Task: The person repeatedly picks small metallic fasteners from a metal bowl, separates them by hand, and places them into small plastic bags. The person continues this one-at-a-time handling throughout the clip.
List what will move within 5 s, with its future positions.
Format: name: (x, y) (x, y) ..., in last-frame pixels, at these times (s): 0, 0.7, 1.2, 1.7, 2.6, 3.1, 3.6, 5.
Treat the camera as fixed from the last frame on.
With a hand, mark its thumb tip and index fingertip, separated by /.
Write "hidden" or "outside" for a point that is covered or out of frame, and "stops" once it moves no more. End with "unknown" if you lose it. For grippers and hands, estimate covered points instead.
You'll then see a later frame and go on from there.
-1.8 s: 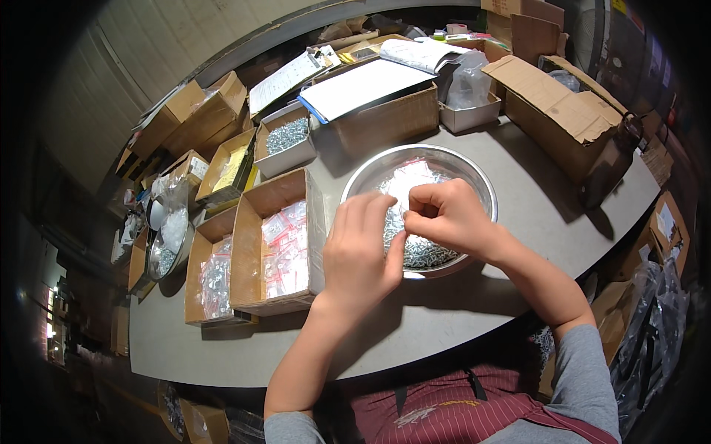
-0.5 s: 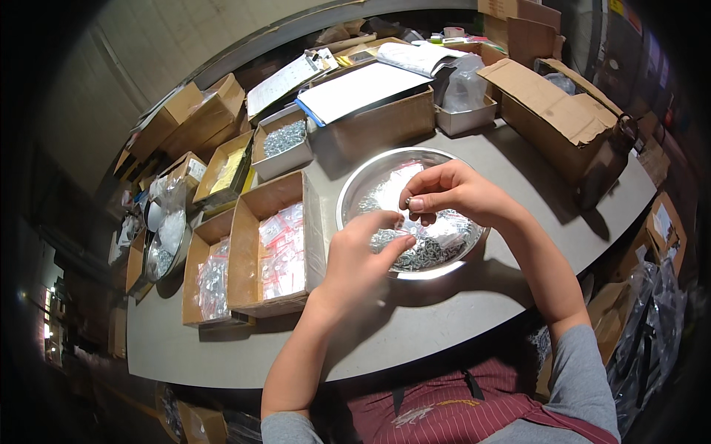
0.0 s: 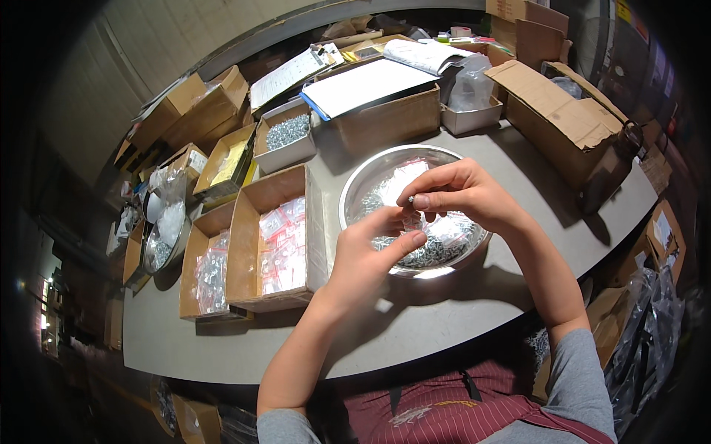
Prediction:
small clear zip bag: (412, 222) (400, 218) (397, 235) (393, 231) hidden hidden hidden hidden
left hand: (421, 235)/(414, 217) (406, 227)/(395, 212) (391, 231)/(391, 234) (382, 233)/(383, 237) (303, 186)/(318, 178) (376, 218)/(378, 202) (402, 225)/(398, 206) (388, 223)/(382, 205)
right hand: (418, 204)/(403, 199) (408, 222)/(409, 219) (404, 229)/(399, 221) (407, 231)/(406, 229) (441, 218)/(442, 216) (406, 255)/(399, 231) (399, 210)/(398, 199) (397, 211)/(397, 201)

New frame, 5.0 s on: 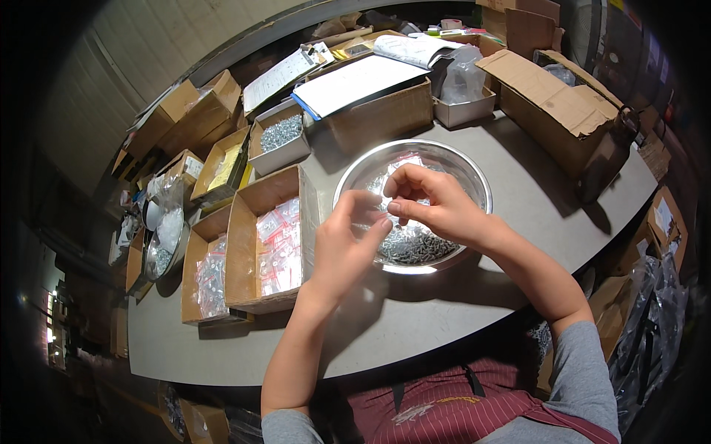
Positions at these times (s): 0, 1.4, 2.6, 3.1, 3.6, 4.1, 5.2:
small clear zip bag: (384, 211) (392, 223) (389, 214) (390, 217) (397, 224) (396, 219) (377, 218)
left hand: (382, 220)/(376, 202) (384, 227)/(374, 226) (391, 225)/(381, 200) (398, 230)/(383, 206) (408, 242)/(400, 223) (402, 222)/(407, 222) (390, 223)/(380, 201)
right hand: (390, 207)/(391, 198) (401, 211)/(413, 211) (420, 248)/(409, 239) (420, 217)/(403, 209) (413, 232)/(411, 220) (402, 232)/(405, 218) (415, 216)/(399, 214)

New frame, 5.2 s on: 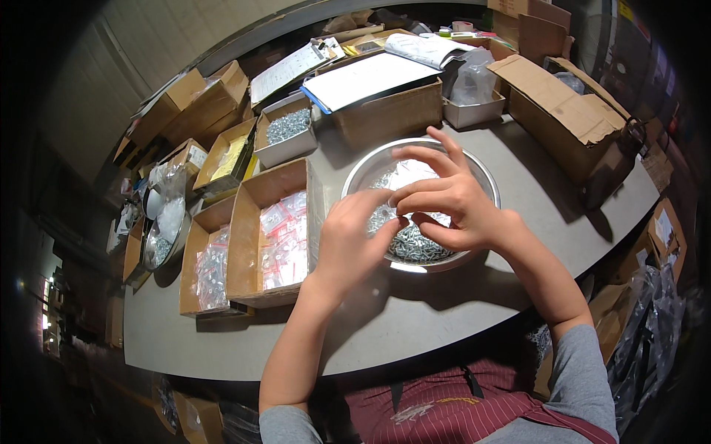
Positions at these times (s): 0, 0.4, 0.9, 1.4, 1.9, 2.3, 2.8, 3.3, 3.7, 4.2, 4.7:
small clear zip bag: (386, 215) (376, 211) (377, 214) (380, 215) (384, 215) (401, 221) (405, 219) (394, 216) (402, 218) (402, 223) (397, 225)
left hand: (399, 221)/(389, 198) (388, 211)/(376, 193) (392, 217)/(381, 204) (393, 219)/(381, 203) (394, 222)/(381, 206) (410, 232)/(398, 212) (413, 234)/(403, 213) (408, 227)/(399, 207) (400, 216)/(399, 212) (396, 220)/(397, 224) (378, 219)/(376, 225)
right hand: (424, 214)/(408, 212) (423, 251)/(404, 238) (418, 223)/(418, 221) (433, 218)/(412, 221) (426, 221)/(413, 221) (418, 212)/(406, 206) (422, 210)/(405, 199) (411, 224)/(408, 212) (409, 210)/(410, 211) (406, 220)/(409, 220) (416, 220)/(418, 225)

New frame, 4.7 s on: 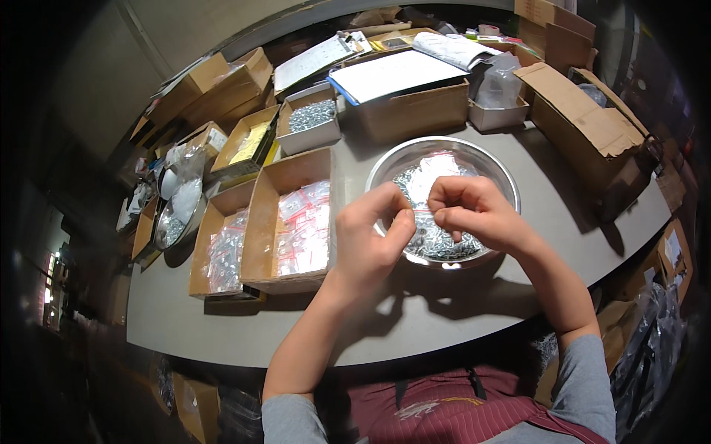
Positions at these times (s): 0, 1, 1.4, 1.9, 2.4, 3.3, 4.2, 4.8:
small clear zip bag: hidden (454, 197) (426, 205) (423, 203) (429, 220) (423, 207) stops
left hand: (404, 212)/(401, 218) (373, 177)/(379, 171) (425, 212)/(418, 211) (405, 201)/(398, 200) (429, 223)/(420, 228) (423, 215)/(421, 189) (424, 219)/(418, 195) (425, 221)/(417, 204)
right hand: (441, 217)/(442, 222) (455, 195)/(452, 188) (431, 207)/(419, 193) (443, 208)/(444, 206) (428, 236)/(444, 231) (428, 204)/(434, 193) (446, 212)/(448, 204) (453, 231)/(447, 226)

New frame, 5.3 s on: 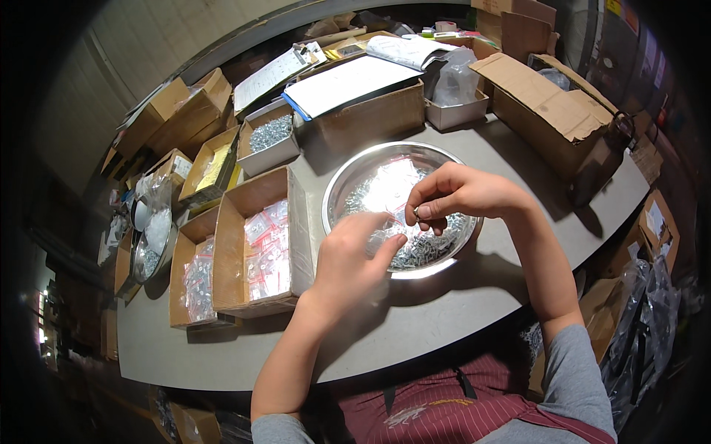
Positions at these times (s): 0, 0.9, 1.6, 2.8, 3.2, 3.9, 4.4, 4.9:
small clear zip bag: (394, 226) (398, 224) (375, 222) (379, 218) (389, 236) (284, 196) hidden hidden
small clear zip bag: hidden hidden hidden hidden hidden hidden (417, 209) (395, 227)
left hand: (399, 239)/(387, 219) (407, 240)/(396, 214) (367, 223)/(392, 213) (376, 216)/(379, 209) (384, 230)/(382, 237) (262, 186)/(269, 186) (290, 183)/(306, 177) (389, 234)/(387, 227)
right hand: (417, 217)/(412, 224) (426, 219)/(402, 206) (420, 231)/(412, 229) (407, 211)/(408, 206) (394, 236)/(392, 225) (427, 217)/(427, 212) (432, 220)/(428, 212) (411, 231)/(408, 228)

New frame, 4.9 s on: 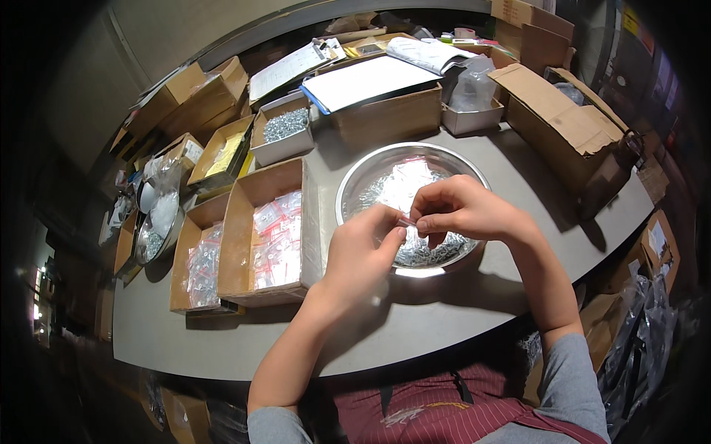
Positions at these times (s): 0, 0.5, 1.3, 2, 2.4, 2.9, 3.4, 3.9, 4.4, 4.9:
small clear zip bag: (408, 225) (404, 227) (398, 216) (397, 224) (400, 223) (417, 232) (414, 231) (400, 221) (404, 224) (391, 222)
left hand: (400, 232)/(399, 225) (399, 225)/(390, 222) (397, 227)/(392, 201) (401, 232)/(389, 215) (405, 235)/(393, 217) (424, 245)/(410, 224) (424, 244)/(410, 221) (407, 228)/(406, 216) (414, 239)/(400, 215) (393, 229)/(385, 218)
right hand: (423, 230)/(419, 227) (411, 237)/(420, 234) (411, 210)/(421, 215) (442, 251)/(445, 241) (440, 219)/(436, 222) (438, 223)/(417, 212) (439, 213)/(423, 197) (441, 250)/(444, 245) (419, 223)/(409, 211) (422, 199)/(425, 197)

